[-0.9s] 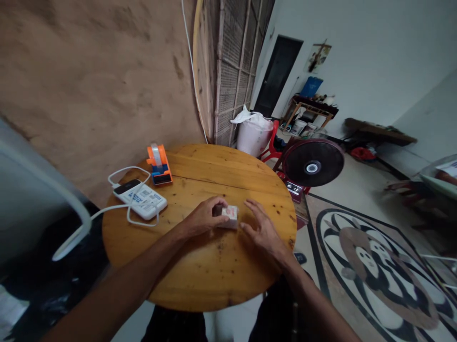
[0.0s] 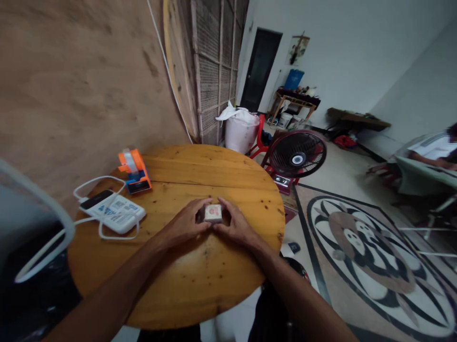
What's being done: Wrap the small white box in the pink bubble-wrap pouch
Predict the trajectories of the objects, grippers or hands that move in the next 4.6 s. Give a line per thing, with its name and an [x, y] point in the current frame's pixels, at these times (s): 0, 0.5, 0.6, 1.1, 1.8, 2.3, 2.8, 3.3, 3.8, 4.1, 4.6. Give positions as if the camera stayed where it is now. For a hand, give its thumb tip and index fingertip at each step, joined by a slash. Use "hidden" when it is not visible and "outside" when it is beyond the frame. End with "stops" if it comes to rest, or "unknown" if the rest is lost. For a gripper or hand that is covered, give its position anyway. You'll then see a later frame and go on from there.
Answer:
left hand: [209, 223]/[213, 200] [210, 221]/[216, 206] [210, 220]/[216, 205] [211, 223]/[217, 201] [204, 220]/[208, 193] [193, 204]/[196, 195] [192, 204]/[197, 199] [191, 202]/[196, 200] [194, 202]/[199, 199] [196, 201]/[200, 198] [202, 203]/[205, 197]
right hand: [214, 226]/[218, 198] [213, 228]/[219, 198] [211, 230]/[219, 197] [212, 225]/[217, 198] [212, 228]/[217, 198] [226, 208]/[223, 198] [227, 206]/[224, 203] [227, 205]/[223, 207] [228, 198]/[227, 195] [216, 193]/[214, 191] [216, 208]/[213, 203]

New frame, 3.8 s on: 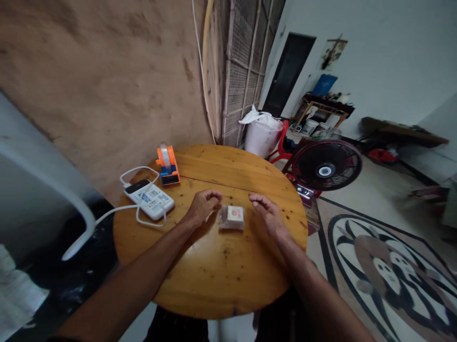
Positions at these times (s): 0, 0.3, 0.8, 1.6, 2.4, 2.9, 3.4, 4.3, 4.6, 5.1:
left hand: [218, 201]/[223, 199] [220, 201]/[224, 199] [226, 203]/[229, 198] [230, 217]/[237, 203] [231, 216]/[237, 206] [231, 215]/[235, 206] [231, 215]/[236, 205] [229, 218]/[232, 195] [230, 220]/[229, 195] [222, 209]/[225, 199]
right hand: [252, 203]/[250, 199] [242, 195]/[239, 193] [240, 211]/[237, 205] [237, 203]/[234, 206] [237, 204]/[236, 208] [243, 197]/[240, 203] [241, 201]/[238, 206] [238, 219]/[233, 190] [239, 220]/[234, 190] [242, 218]/[236, 191]

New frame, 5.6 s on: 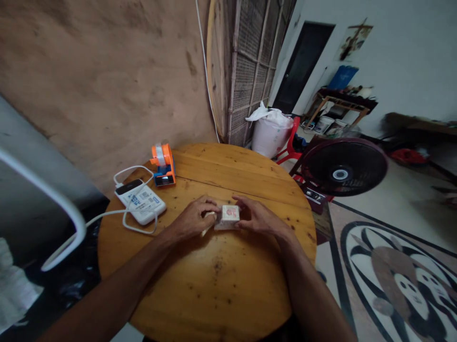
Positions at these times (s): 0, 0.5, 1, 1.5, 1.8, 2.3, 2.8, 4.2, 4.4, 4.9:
left hand: [214, 215]/[223, 215] [220, 221]/[221, 200] [224, 223]/[225, 197] [222, 227]/[227, 199] [221, 226]/[228, 200] [221, 227]/[228, 200] [222, 227]/[229, 201] [227, 221]/[227, 196] [225, 219]/[222, 194] [223, 220]/[222, 193]

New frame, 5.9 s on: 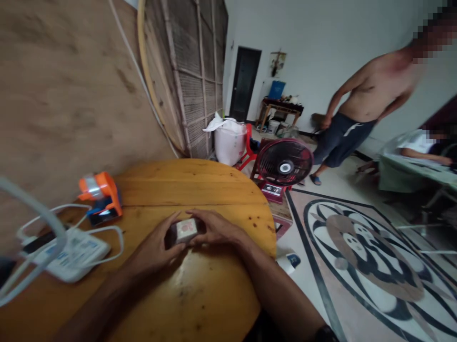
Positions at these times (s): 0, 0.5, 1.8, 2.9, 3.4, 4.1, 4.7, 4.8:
left hand: [184, 242]/[181, 212] [180, 245]/[178, 211] [181, 241]/[185, 211] [183, 238]/[187, 220] stops
right hand: [192, 247]/[186, 212] [194, 236]/[188, 211] [189, 221]/[185, 224] [195, 216]/[190, 215] [196, 215]/[191, 213] stops

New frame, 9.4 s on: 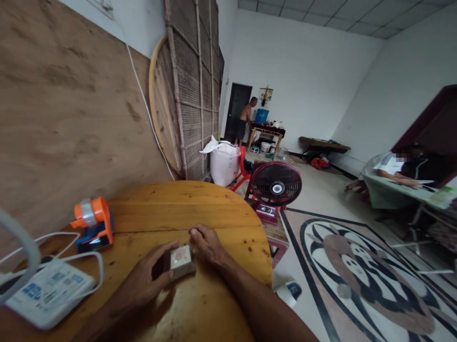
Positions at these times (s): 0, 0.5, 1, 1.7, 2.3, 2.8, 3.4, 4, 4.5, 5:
left hand: [177, 267]/[180, 245] [176, 268]/[179, 243] [177, 268]/[179, 242] [173, 269]/[176, 242] [170, 276]/[175, 240] [169, 274]/[174, 244] [173, 269]/[174, 238] [176, 275]/[176, 235] [179, 287]/[186, 247] [179, 287]/[181, 265]
right hand: [193, 231]/[191, 239] [192, 231]/[189, 238] [192, 230]/[190, 239] [193, 230]/[190, 238] [190, 241]/[188, 239] [184, 250]/[183, 242] [180, 243]/[178, 247] [189, 233]/[189, 237] [200, 221]/[201, 227] [208, 213]/[209, 219]

